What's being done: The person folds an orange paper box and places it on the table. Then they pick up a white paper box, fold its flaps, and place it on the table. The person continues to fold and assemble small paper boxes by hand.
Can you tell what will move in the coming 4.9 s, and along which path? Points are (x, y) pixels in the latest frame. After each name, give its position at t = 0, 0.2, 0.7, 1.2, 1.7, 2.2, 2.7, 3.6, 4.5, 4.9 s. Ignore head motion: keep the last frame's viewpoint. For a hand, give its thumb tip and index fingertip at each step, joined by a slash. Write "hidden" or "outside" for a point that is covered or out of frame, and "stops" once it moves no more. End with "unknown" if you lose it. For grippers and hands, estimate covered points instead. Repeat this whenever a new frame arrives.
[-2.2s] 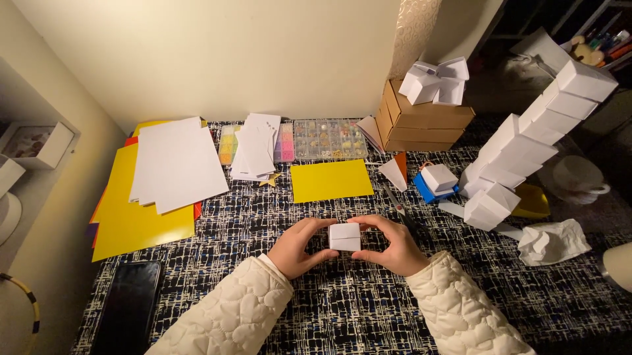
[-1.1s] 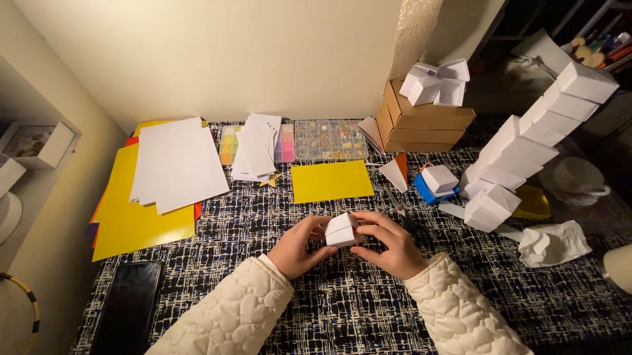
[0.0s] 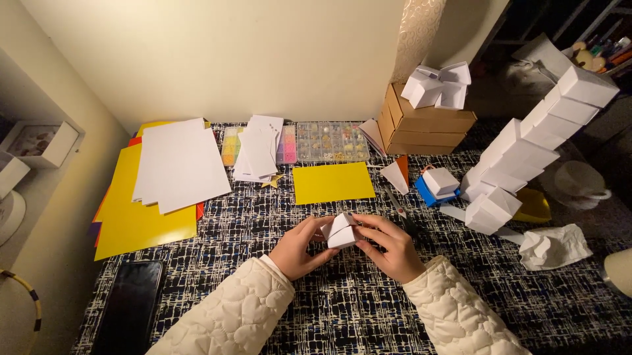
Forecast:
right hand: (357, 239)/(352, 228) (355, 238)/(348, 224) (357, 238)/(348, 228) (357, 238)/(349, 228) (355, 240)/(349, 235) (354, 240)/(348, 229) (353, 247)/(355, 212) (355, 243)/(353, 215) stops

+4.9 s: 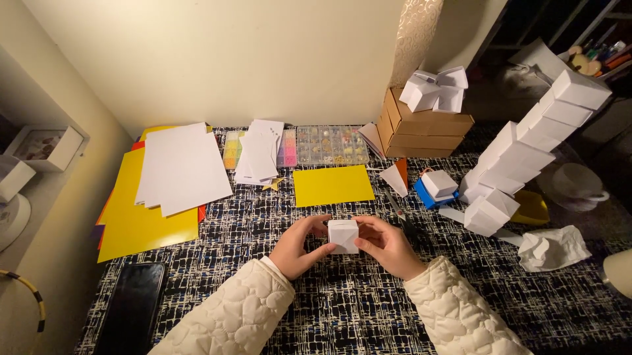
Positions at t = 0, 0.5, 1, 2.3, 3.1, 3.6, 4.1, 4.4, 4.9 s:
small white folded paper box: (343, 237) (342, 238) (342, 237) (350, 220) (337, 209) (350, 212) (353, 244) (335, 220) (347, 226)
left hand: (336, 245)/(329, 218) (334, 242)/(331, 222) (337, 246)/(329, 222) (334, 246)/(322, 207) (318, 220)/(325, 212) (333, 243)/(337, 221) (346, 269)/(339, 223) (335, 242)/(324, 209) (342, 253)/(333, 221)
right hand: (353, 242)/(352, 220) (351, 247)/(350, 230) (353, 244)/(352, 226) (361, 237)/(364, 208) (368, 221)/(356, 204) (371, 221)/(365, 212) (364, 226)/(355, 227) stops

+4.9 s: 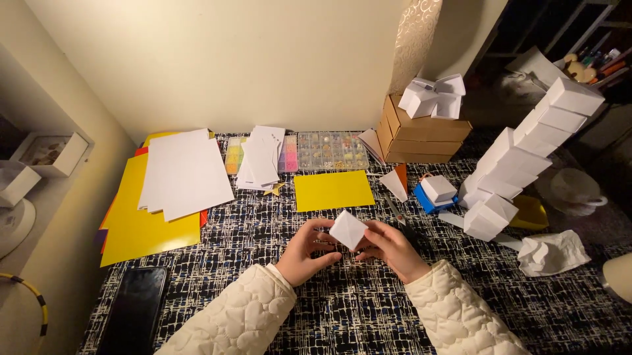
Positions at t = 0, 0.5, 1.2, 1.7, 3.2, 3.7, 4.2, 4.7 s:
small white folded paper box: (348, 230) (346, 237) (348, 236) (349, 239) (413, 189) (416, 213) (426, 205) (413, 209)
left hand: (343, 256)/(334, 224) (339, 248)/(329, 226) (336, 246)/(333, 228) (337, 247)/(333, 229) (334, 246)/(335, 217) (332, 249)/(337, 232) (333, 250)/(338, 241) (330, 249)/(331, 240)
right hand: (365, 231)/(354, 227) (358, 241)/(354, 226) (356, 249)/(354, 221) (353, 254)/(353, 225) (426, 199)/(417, 186) (416, 221)/(432, 204) (421, 214)/(442, 212) (401, 210)/(410, 195)

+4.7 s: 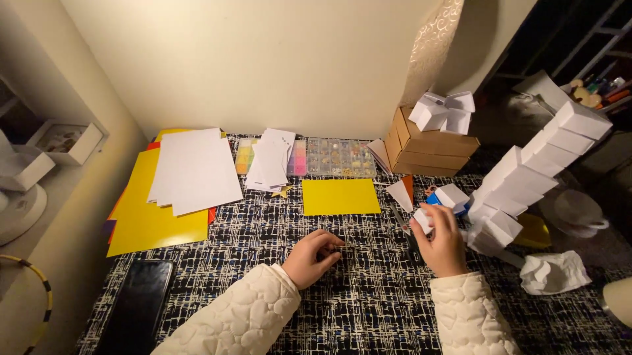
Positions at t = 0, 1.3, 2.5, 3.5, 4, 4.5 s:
yellow paper rectangle with white back: (341, 196) (341, 196) (361, 222) (366, 269) stops
left hand: (338, 254)/(339, 245) (329, 240)/(316, 214) (331, 237)/(320, 208) (342, 266)/(344, 264) (343, 270)/(343, 262) (344, 277)/(345, 251)
right hand: (411, 220)/(420, 206) (353, 287)/(343, 241) (385, 241)/(381, 228) (382, 240)/(385, 220) (381, 240)/(382, 221) (376, 250)/(378, 221)

